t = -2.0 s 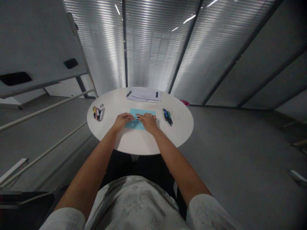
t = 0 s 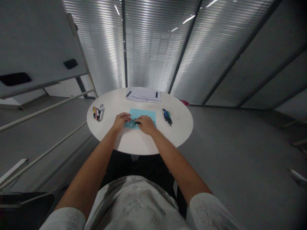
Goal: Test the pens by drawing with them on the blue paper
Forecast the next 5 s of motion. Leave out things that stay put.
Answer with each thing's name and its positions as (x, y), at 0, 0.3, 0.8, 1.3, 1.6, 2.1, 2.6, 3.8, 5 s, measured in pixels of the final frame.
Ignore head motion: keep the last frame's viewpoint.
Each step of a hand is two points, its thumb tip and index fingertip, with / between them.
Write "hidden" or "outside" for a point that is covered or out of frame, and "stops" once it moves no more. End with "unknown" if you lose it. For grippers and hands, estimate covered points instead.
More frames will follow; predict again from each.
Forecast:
left hand: (130, 118)/(131, 116) (130, 118)/(131, 116) (135, 122)/(135, 119) (135, 119)/(133, 119) (133, 118)/(132, 117) (132, 116)/(131, 116) (132, 117)/(131, 116) (134, 118)/(132, 118) (136, 120)/(134, 119)

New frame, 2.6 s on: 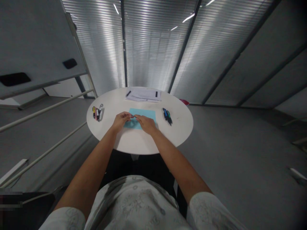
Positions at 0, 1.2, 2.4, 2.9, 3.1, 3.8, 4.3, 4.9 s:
left hand: (132, 117)/(131, 116) (134, 118)/(132, 118) (136, 120)/(134, 119) stops
right hand: (137, 119)/(135, 116) (136, 120)/(136, 119) (137, 121)/(136, 120) (137, 121)/(136, 119) (138, 122)/(137, 121) (139, 121)/(138, 121) (141, 122)/(140, 121) (139, 122)/(141, 123)

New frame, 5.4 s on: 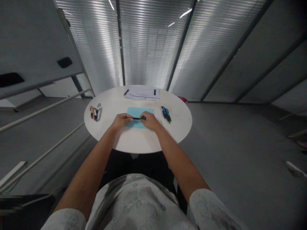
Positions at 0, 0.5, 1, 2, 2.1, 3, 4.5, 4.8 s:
green pen with black grip: (141, 119) (141, 119) (141, 120) (141, 118) (141, 119) (141, 118) (153, 111) (153, 113)
right hand: (141, 120)/(140, 119) (139, 120)/(139, 121) (138, 119)/(139, 121) (139, 119)/(140, 120) (139, 118)/(141, 121) (139, 116)/(141, 121) (163, 102)/(156, 110) (157, 102)/(152, 110)

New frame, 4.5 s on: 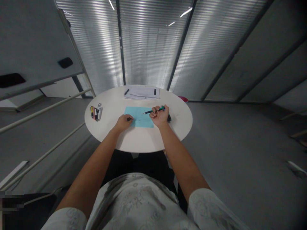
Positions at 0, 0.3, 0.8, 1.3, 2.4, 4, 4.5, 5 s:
green pen with black grip: (153, 111) (153, 113) hidden hidden (162, 109) (162, 112) stops
white pen: (100, 113) (100, 113) (100, 113) (100, 113) (100, 113) hidden (138, 108) (141, 111)

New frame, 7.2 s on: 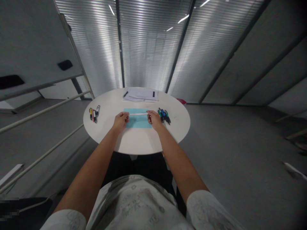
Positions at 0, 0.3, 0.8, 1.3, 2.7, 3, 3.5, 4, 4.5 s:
right hand: (147, 112)/(147, 112) (148, 111)/(147, 112) (146, 111)/(147, 113) (146, 111)/(147, 114) (145, 113)/(144, 113) (144, 113)/(145, 119) (145, 112)/(145, 117) (144, 113)/(144, 116) (143, 116)/(144, 112)

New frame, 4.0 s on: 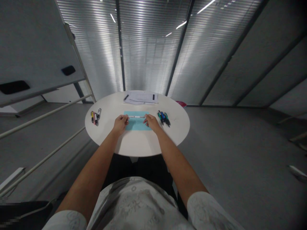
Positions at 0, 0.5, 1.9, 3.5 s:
white pen: (138, 118) (142, 118) (155, 115) (145, 121)
left hand: (129, 115)/(126, 118) (129, 114)/(126, 118) (125, 113)/(123, 116) (132, 123)/(130, 120)
right hand: (145, 116)/(144, 118) (143, 118)/(144, 115) (155, 115)/(154, 111) (144, 122)/(143, 122)

